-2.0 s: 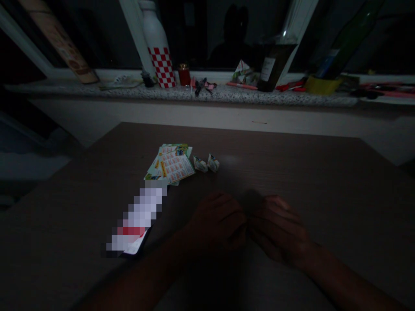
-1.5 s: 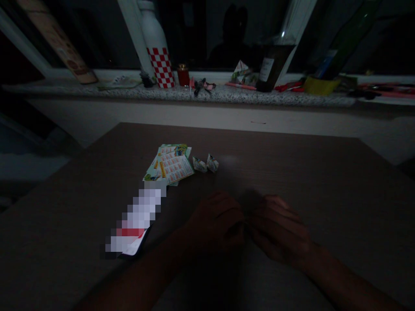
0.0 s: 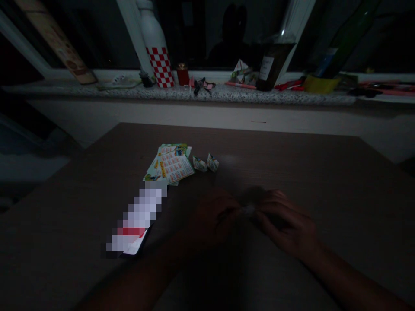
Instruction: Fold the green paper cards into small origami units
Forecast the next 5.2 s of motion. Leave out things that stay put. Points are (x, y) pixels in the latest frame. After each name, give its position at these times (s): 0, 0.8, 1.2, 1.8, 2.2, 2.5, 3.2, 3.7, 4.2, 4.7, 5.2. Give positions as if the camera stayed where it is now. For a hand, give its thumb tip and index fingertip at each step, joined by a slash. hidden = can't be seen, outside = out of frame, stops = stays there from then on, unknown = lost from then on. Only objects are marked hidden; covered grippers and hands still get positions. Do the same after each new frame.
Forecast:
green printed paper card: (248, 211) (239, 216) (238, 217) (238, 215) stops
left hand: (239, 211)/(241, 212) (229, 216)/(245, 207) (233, 232)/(243, 211) (230, 224)/(240, 219) (224, 219)/(226, 220) (221, 218)/(219, 221) (223, 212)/(222, 211) (224, 212)/(222, 212) (234, 213)/(223, 209) (225, 214)/(215, 212) (217, 214)/(210, 214)
right hand: (259, 214)/(256, 214) (248, 220)/(241, 214) (246, 227)/(236, 212) (245, 224)/(236, 215) (244, 217)/(237, 214) (243, 218)/(237, 214) (242, 215)/(237, 212) (237, 215)/(236, 210) (239, 212)/(239, 208) (243, 211)/(243, 208) (257, 210)/(257, 208)

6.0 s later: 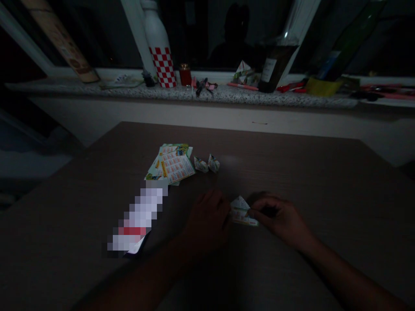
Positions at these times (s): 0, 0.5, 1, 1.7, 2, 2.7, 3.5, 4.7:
green printed paper card: (242, 213) (245, 209) (250, 211) (240, 228) (242, 235) (241, 237) (240, 236) (240, 242)
left hand: (231, 217)/(231, 213) (239, 213)/(242, 211) (241, 215)/(242, 213) (247, 214)/(244, 221) (251, 221)/(248, 226) (252, 224)/(244, 231) (249, 223)/(242, 231) (250, 226)/(244, 236)
right hand: (250, 210)/(253, 213) (252, 212)/(252, 211) (264, 205)/(263, 213) (253, 212)/(250, 222) (252, 222)/(247, 222) (253, 225)/(250, 232) (246, 225)/(252, 228) (253, 230)/(256, 236)

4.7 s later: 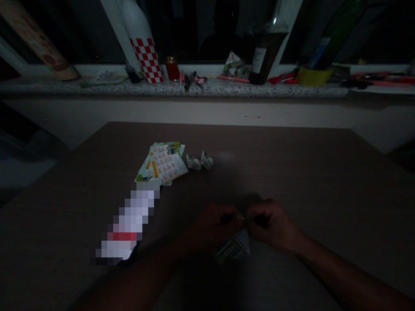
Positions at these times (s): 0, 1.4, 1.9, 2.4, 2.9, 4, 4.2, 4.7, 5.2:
green printed paper card: (235, 239) (240, 202) (237, 201) (237, 202) (237, 199) (234, 200) (232, 203) (232, 201) (231, 199)
left hand: (245, 223)/(239, 233) (240, 214)/(241, 214) (240, 214)/(241, 206) (242, 211)/(240, 203) (240, 209)/(238, 204) (243, 220)/(244, 218) (246, 219)/(246, 207) (242, 212)/(244, 211) (240, 210)/(242, 210)
right hand: (248, 226)/(252, 232) (247, 206)/(249, 215) (240, 222)/(242, 224) (240, 218)/(241, 226) (239, 216)/(239, 222) (242, 217)/(245, 224) (244, 215)/(250, 224) (246, 220)/(250, 220) (245, 218)/(249, 224)

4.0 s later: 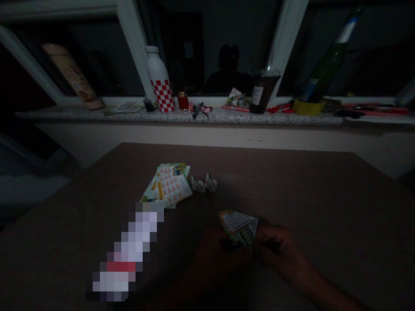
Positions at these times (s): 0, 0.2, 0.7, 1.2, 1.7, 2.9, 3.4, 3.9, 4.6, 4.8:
green printed paper card: (240, 228) (238, 231) (237, 229) (236, 226) (227, 222) (235, 237) (233, 238) (233, 235) (240, 242) (241, 245)
left hand: (250, 252)/(251, 249) (253, 251)/(252, 236) (249, 243)/(251, 241) (247, 241)/(248, 240) (241, 233)/(239, 236) (227, 253)/(229, 238) (227, 252)/(229, 252) (224, 246)/(225, 248) (228, 247)/(229, 248) (229, 249)/(229, 249)
right hand: (249, 249)/(252, 257) (251, 246)/(258, 258) (253, 252)/(257, 253) (252, 249)/(256, 258) (248, 248)/(246, 240) (252, 248)/(243, 239) (249, 255)/(239, 251) (249, 248)/(237, 246) (240, 251)/(234, 241) (242, 254)/(240, 247)

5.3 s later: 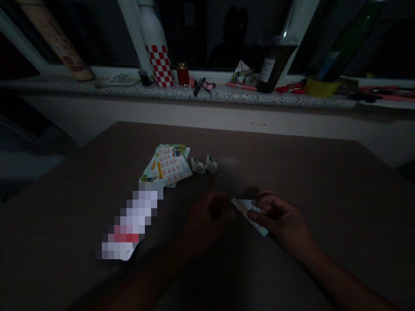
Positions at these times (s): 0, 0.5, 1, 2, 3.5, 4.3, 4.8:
green printed paper card: (250, 214) (248, 216) (245, 213) (244, 215) (245, 199) stops
left hand: (234, 212)/(229, 201) (244, 220)/(246, 227) (242, 219)/(245, 225) (244, 226)/(246, 232) (224, 209)/(220, 194) (231, 208)/(233, 208) (234, 208)/(231, 213)
right hand: (250, 213)/(258, 211) (250, 213)/(252, 212) (253, 218)/(254, 219) (252, 221)/(250, 221) (261, 217)/(259, 217) (261, 209)/(262, 216) (262, 206)/(263, 212)

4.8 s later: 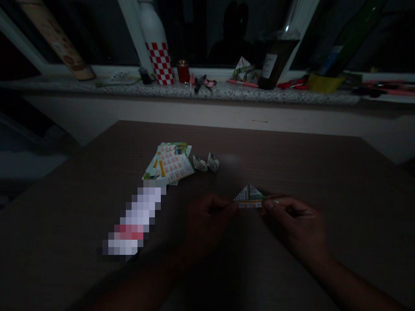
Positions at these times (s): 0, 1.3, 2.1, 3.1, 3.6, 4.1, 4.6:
green printed paper card: (249, 198) (246, 211) (248, 212) (249, 237) (251, 232) (249, 229) (239, 214)
left hand: (237, 205)/(234, 210) (251, 222)/(249, 218) (249, 218)/(231, 204) (258, 243)/(252, 236) (256, 229)/(246, 235) (251, 218)/(249, 230) (241, 205)/(238, 218)
right hand: (265, 203)/(266, 209) (256, 215)/(261, 221) (249, 224)/(249, 224) (259, 213)/(267, 246) (257, 215)/(265, 237) (250, 220)/(260, 230) (241, 236)/(254, 243)

